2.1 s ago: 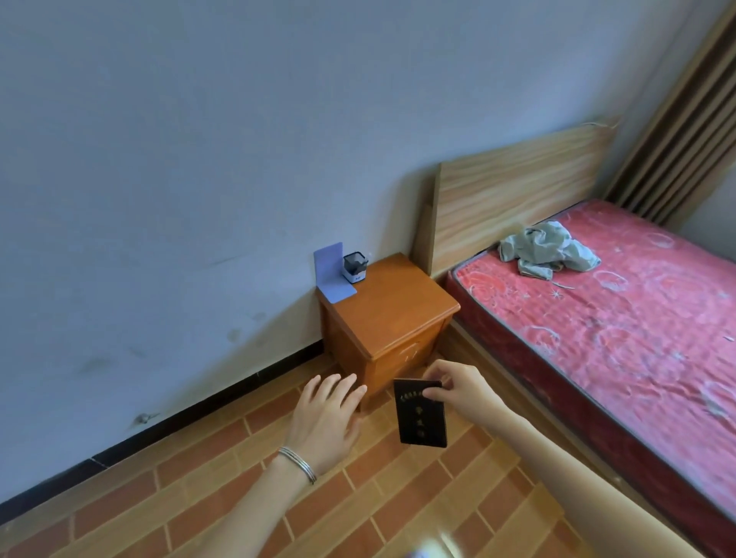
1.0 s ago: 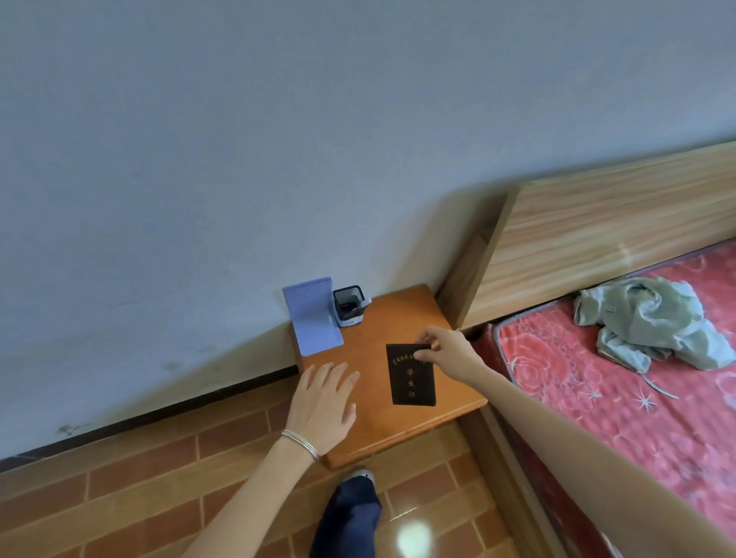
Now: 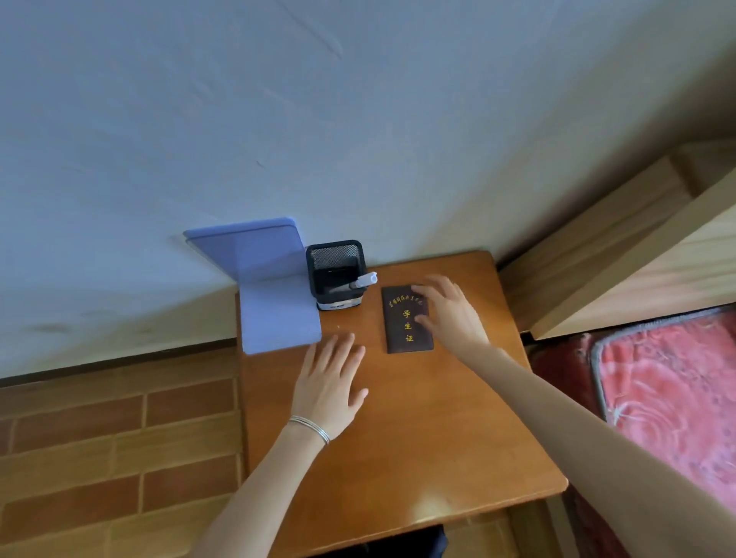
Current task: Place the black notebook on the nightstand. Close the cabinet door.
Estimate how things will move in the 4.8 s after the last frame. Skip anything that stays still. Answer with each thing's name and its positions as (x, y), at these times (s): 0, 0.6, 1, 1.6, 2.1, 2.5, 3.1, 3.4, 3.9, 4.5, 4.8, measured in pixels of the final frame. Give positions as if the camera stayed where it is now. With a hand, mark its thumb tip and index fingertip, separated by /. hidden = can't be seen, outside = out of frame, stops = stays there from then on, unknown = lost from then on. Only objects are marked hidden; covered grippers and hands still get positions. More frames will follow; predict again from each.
black notebook with gold lettering: (407, 319) (384, 291) (379, 293) (406, 268) (406, 268) hidden hidden hidden hidden hidden hidden
left hand: (361, 400)/(355, 358) (358, 406)/(355, 355) (358, 403)/(356, 354) (403, 348)/(394, 308) unknown
right hand: (419, 318)/(416, 287) (394, 319)/(383, 284) (392, 320)/(376, 288) (454, 312)/(447, 262) unknown

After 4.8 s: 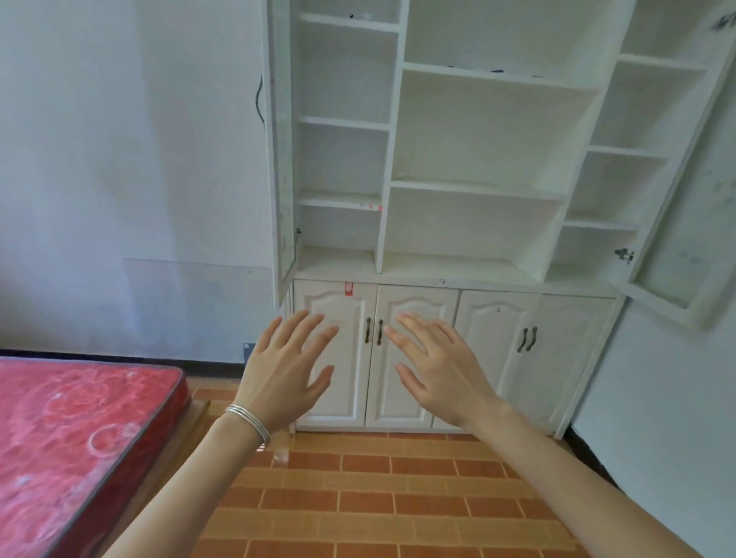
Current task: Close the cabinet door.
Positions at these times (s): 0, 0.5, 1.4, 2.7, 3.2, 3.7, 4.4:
white glass-panel cabinet door with stickers: (282, 144) (282, 144) (282, 144) (295, 160) (335, 158) (351, 158) (351, 162)
left hand: (332, 367)/(330, 333) (297, 294)/(293, 273) (264, 230)/(270, 212) (320, 230)/(330, 218) (364, 222)/(373, 214) (383, 208)/(387, 203) (389, 206)/(392, 204)
right hand: (400, 361)/(392, 329) (358, 287)/(350, 270) (316, 234)/(312, 222) (358, 239)/(360, 231) (398, 236)/(399, 230) (415, 228)/(414, 223) (415, 223)/(415, 217)

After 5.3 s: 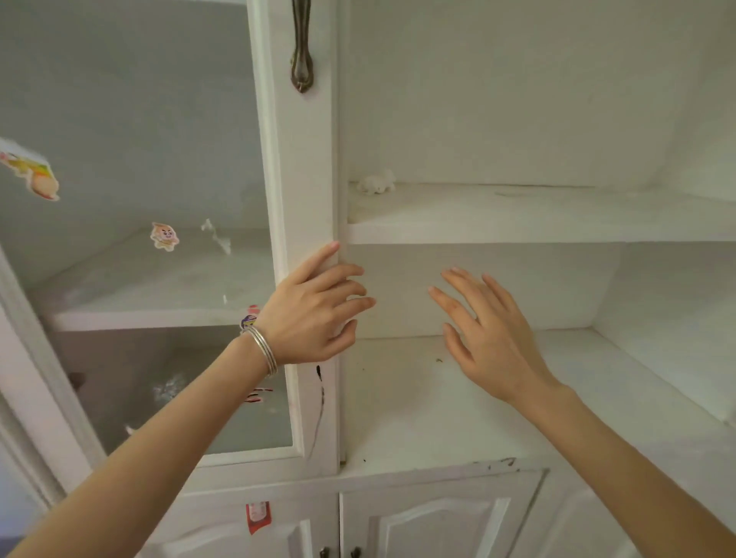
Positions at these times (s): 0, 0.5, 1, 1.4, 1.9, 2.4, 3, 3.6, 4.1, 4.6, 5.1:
left hand: (355, 314)/(367, 298) (522, 499)/(524, 471) outside outside outside outside outside outside outside outside outside
right hand: (451, 318)/(437, 286) (621, 523)/(612, 481) outside unknown

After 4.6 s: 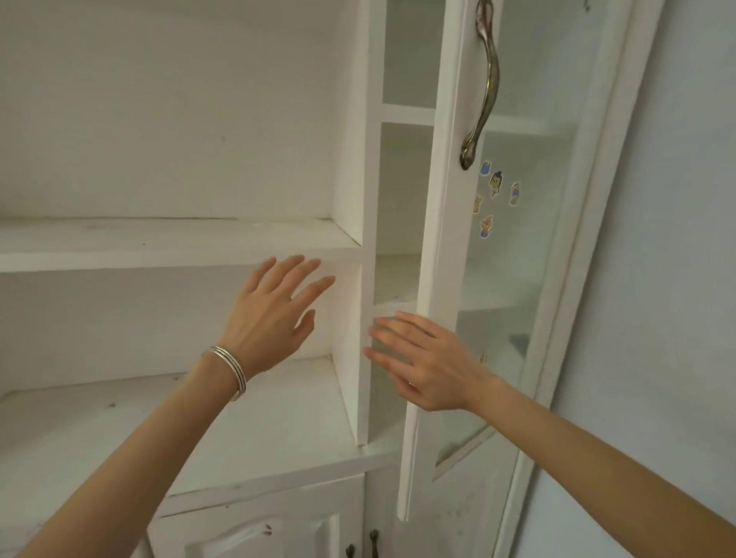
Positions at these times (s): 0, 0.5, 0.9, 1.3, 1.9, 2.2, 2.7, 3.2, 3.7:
white glass-panel cabinet door with stickers: (506, 213) (484, 209) (472, 214) (467, 215) (463, 215) (459, 213) (454, 215) stops
left hand: (309, 309)/(321, 281) (300, 283)/(310, 246) (302, 284)/(311, 241) (303, 283)/(310, 242) (306, 284)/(311, 243) (307, 283)/(310, 243) (307, 281)/(310, 243) (309, 282)/(311, 243) (309, 288)/(311, 247)
right hand: (391, 361)/(371, 339) (354, 335)/(341, 317) (345, 322)/(337, 307) (344, 320)/(337, 305) (343, 319)/(337, 304) (341, 316)/(336, 302) (340, 312)/(338, 298) (344, 309)/(347, 299) (346, 317)/(336, 302)

